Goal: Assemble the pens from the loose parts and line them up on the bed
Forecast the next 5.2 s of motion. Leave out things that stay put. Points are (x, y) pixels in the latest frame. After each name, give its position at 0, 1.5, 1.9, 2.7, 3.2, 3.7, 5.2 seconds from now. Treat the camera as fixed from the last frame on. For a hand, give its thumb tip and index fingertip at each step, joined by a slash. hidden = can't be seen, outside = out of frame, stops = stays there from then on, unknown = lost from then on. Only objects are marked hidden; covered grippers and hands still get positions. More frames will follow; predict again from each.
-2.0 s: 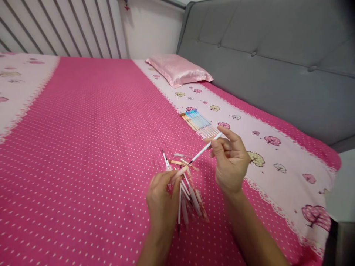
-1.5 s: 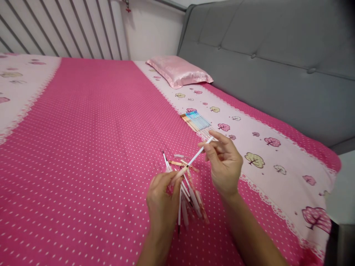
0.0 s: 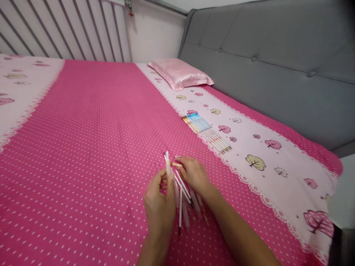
white pen refill: (168, 159) (185, 165) hidden hidden hidden hidden hidden
translucent pen lower barrel: (169, 171) (181, 173) (181, 173) (180, 173) (181, 173) stops
peach pen upper barrel: (177, 165) (192, 150) (189, 152) (186, 154) stops
left hand: (172, 176)/(170, 171) (181, 180)/(184, 176) (181, 179)/(184, 175) (180, 179)/(182, 173) (182, 180)/(183, 174) (184, 181)/(185, 175) (185, 180)/(185, 176)
right hand: (180, 165)/(174, 160) (192, 150)/(189, 145) (188, 155)/(185, 148) (184, 160)/(181, 152) (183, 162)/(180, 154) (180, 168)/(181, 156) (191, 157)/(180, 148)

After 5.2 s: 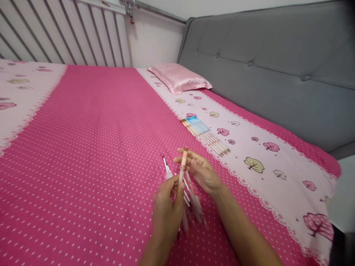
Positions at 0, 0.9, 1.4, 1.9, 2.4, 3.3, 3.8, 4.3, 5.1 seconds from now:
translucent pen lower barrel: (181, 179) (180, 183) (184, 185) (182, 184) (168, 179) (173, 183) stops
peach pen upper barrel: (184, 158) (184, 163) (185, 162) (183, 164) (165, 160) (178, 166) stops
brown pen cap: hidden hidden hidden hidden hidden (190, 153) (188, 157) (185, 158) (183, 156)
left hand: (184, 184)/(185, 179) (183, 186)/(180, 186) (186, 182)/(194, 190) (187, 184)/(186, 178) (173, 177)/(170, 175) (179, 180)/(177, 179) (179, 180)/(177, 179) (179, 181)/(175, 181) (180, 181)/(174, 181)
right hand: (189, 160)/(179, 151) (180, 174)/(176, 159) (184, 173)/(177, 159) (181, 175)/(175, 164) (182, 177)/(178, 176) (191, 156)/(189, 150) (192, 161)/(190, 151) (191, 162)/(184, 152) (176, 174)/(178, 173)

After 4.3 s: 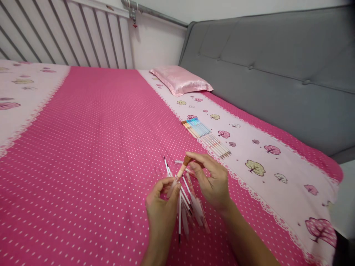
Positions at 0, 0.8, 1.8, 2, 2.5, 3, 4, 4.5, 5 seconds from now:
translucent pen lower barrel: (174, 185) (175, 186) (172, 182) (170, 182) (172, 184) (172, 190) (189, 161) (198, 142) (193, 137)
peach pen upper barrel: (181, 171) (181, 169) (166, 164) (159, 163) (156, 164) (155, 177) (182, 141) (193, 129) (186, 128)
brown pen cap: (187, 160) (185, 158) (163, 152) (153, 153) (149, 155) (144, 169) (177, 129) (189, 120) (182, 122)
left hand: (180, 183)/(176, 182) (181, 183)/(176, 183) (174, 179)/(170, 176) (171, 178)/(167, 176) (171, 178)/(167, 176) (146, 174)/(143, 169) (160, 176)/(158, 176) stops
right hand: (193, 164)/(186, 153) (177, 175)/(179, 175) (175, 187)/(174, 180) (173, 197)/(173, 185) (174, 202)/(177, 188) (176, 207)/(178, 195) (185, 166)/(189, 164) (199, 146)/(199, 144) (193, 139)/(193, 139)

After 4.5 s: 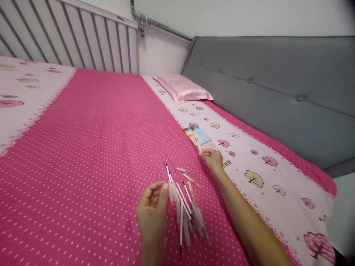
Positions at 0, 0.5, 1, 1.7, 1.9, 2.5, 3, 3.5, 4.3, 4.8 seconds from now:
translucent pen lower barrel: (200, 150) (195, 144) stops
peach pen upper barrel: (196, 137) (189, 135) stops
brown pen cap: (192, 128) (185, 129) stops
left hand: (167, 184)/(163, 185) (165, 184)/(162, 185) (164, 184)/(162, 185) (164, 185)/(163, 185) (165, 184)/(163, 185) (164, 184)/(162, 185) (166, 184)/(164, 185) (165, 185)/(163, 185) (165, 186)/(160, 175) (167, 185)/(164, 174)
right hand: (201, 154)/(201, 152) (195, 146)/(195, 146) (194, 146)/(194, 146) (194, 145)/(195, 145) (194, 145)/(196, 145) (196, 144)/(198, 144) (199, 147)/(199, 145) (201, 150)/(201, 145) (204, 183)/(197, 177) (224, 211)/(226, 197)

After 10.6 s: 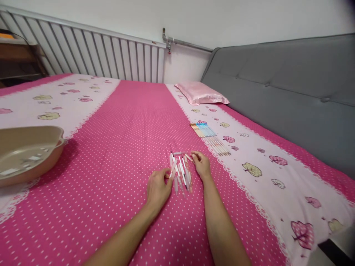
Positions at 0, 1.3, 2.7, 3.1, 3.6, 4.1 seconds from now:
white pen refill: hidden (174, 161) (191, 154) (201, 152) (195, 151) (191, 153)
translucent pen lower barrel: hidden (164, 164) (154, 163) (164, 165) (171, 168) (171, 170)
left hand: (172, 175)/(170, 171) (164, 166)/(164, 161) (156, 166)/(157, 163) (166, 168)/(168, 162) (172, 170)/(175, 166) (173, 171)/(176, 167)
right hand: (194, 155)/(190, 152) (174, 166)/(174, 161) (190, 151)/(193, 142) (195, 153)/(195, 148) (193, 153)/(194, 146) (189, 154)/(200, 141)

